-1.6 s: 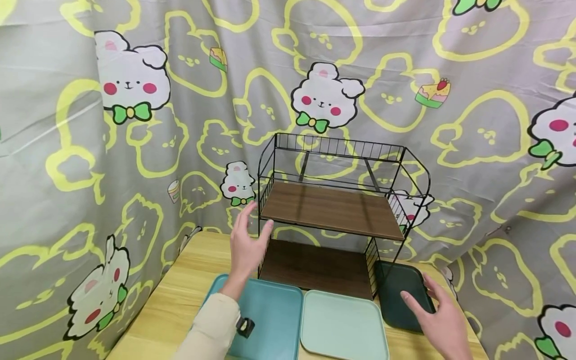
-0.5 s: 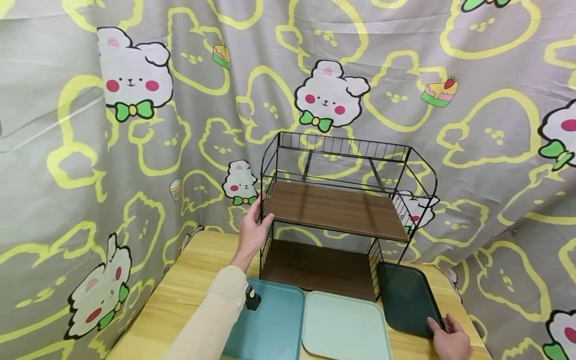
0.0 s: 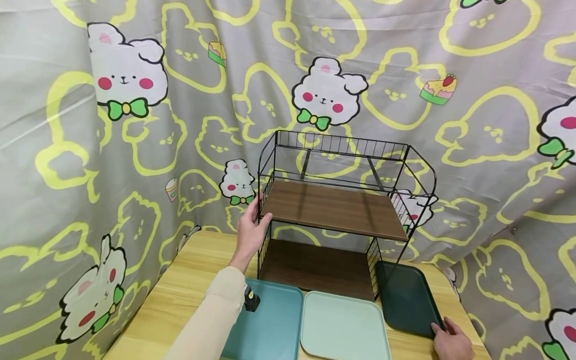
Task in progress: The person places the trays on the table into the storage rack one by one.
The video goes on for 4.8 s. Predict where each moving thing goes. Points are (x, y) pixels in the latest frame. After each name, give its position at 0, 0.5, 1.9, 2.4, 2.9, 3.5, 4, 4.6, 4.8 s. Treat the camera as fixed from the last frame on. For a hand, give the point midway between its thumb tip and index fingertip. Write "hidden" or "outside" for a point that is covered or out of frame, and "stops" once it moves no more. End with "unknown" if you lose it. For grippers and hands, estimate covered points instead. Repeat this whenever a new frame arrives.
dark green tray: (409, 299) (409, 301) hidden hidden hidden (392, 256) (373, 232) (365, 218) (365, 218)

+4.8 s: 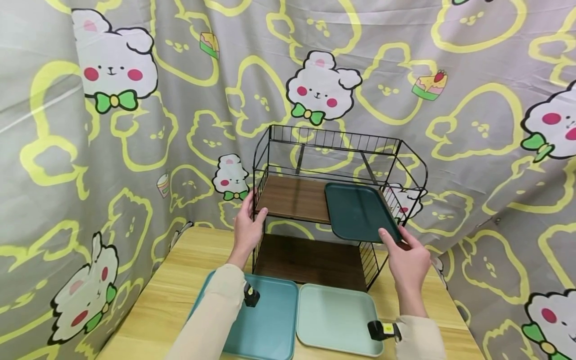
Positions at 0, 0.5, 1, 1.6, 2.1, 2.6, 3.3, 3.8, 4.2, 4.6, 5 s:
right hand: (394, 228) (389, 230) (392, 226) (394, 285) (379, 317) (374, 302) (367, 303) (363, 303) (370, 303) (375, 299) (384, 298)

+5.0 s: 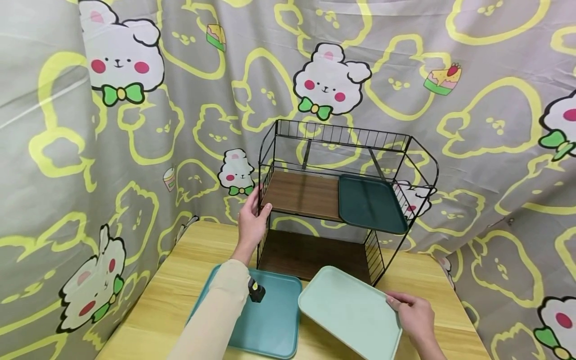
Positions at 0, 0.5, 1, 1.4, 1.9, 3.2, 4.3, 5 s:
pale mint tray: (350, 314) (343, 295) (331, 278) (329, 274) (319, 247) (304, 209) (302, 206) (306, 196)
right hand: (390, 297) (392, 286) (383, 270) (384, 265) (372, 251) (342, 222) (324, 221) (324, 210)

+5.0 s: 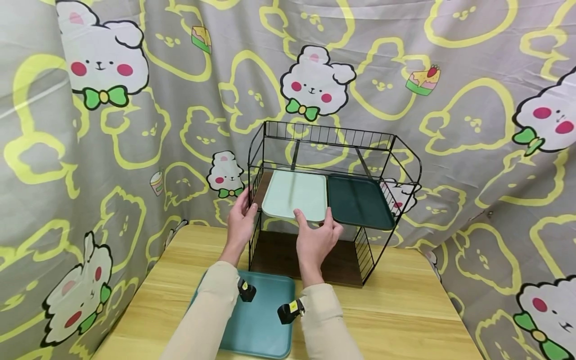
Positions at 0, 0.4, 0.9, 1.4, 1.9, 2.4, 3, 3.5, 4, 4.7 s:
large teal tray: (243, 312) (243, 312) (243, 312) (243, 312) (240, 312) (247, 313) (252, 314) (266, 313) (286, 312) (303, 298)
right hand: (314, 209) (316, 215) (316, 238) (301, 284) (292, 300) (300, 304) (304, 303) (319, 300) (341, 301) (357, 294)

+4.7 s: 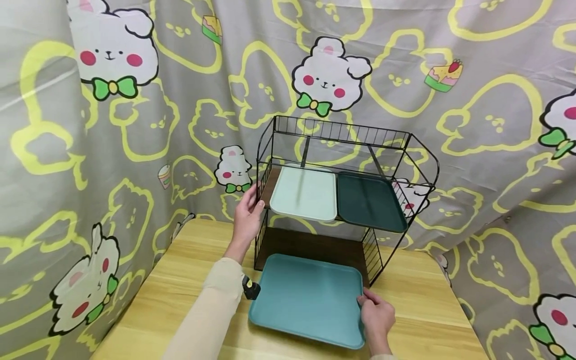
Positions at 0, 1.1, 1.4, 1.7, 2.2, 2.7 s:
large teal tray: (310, 299) (309, 278) (308, 278) (308, 277) (309, 264) (312, 259)
right hand: (364, 296) (359, 282) (359, 299) (358, 306) (357, 291) (359, 285)

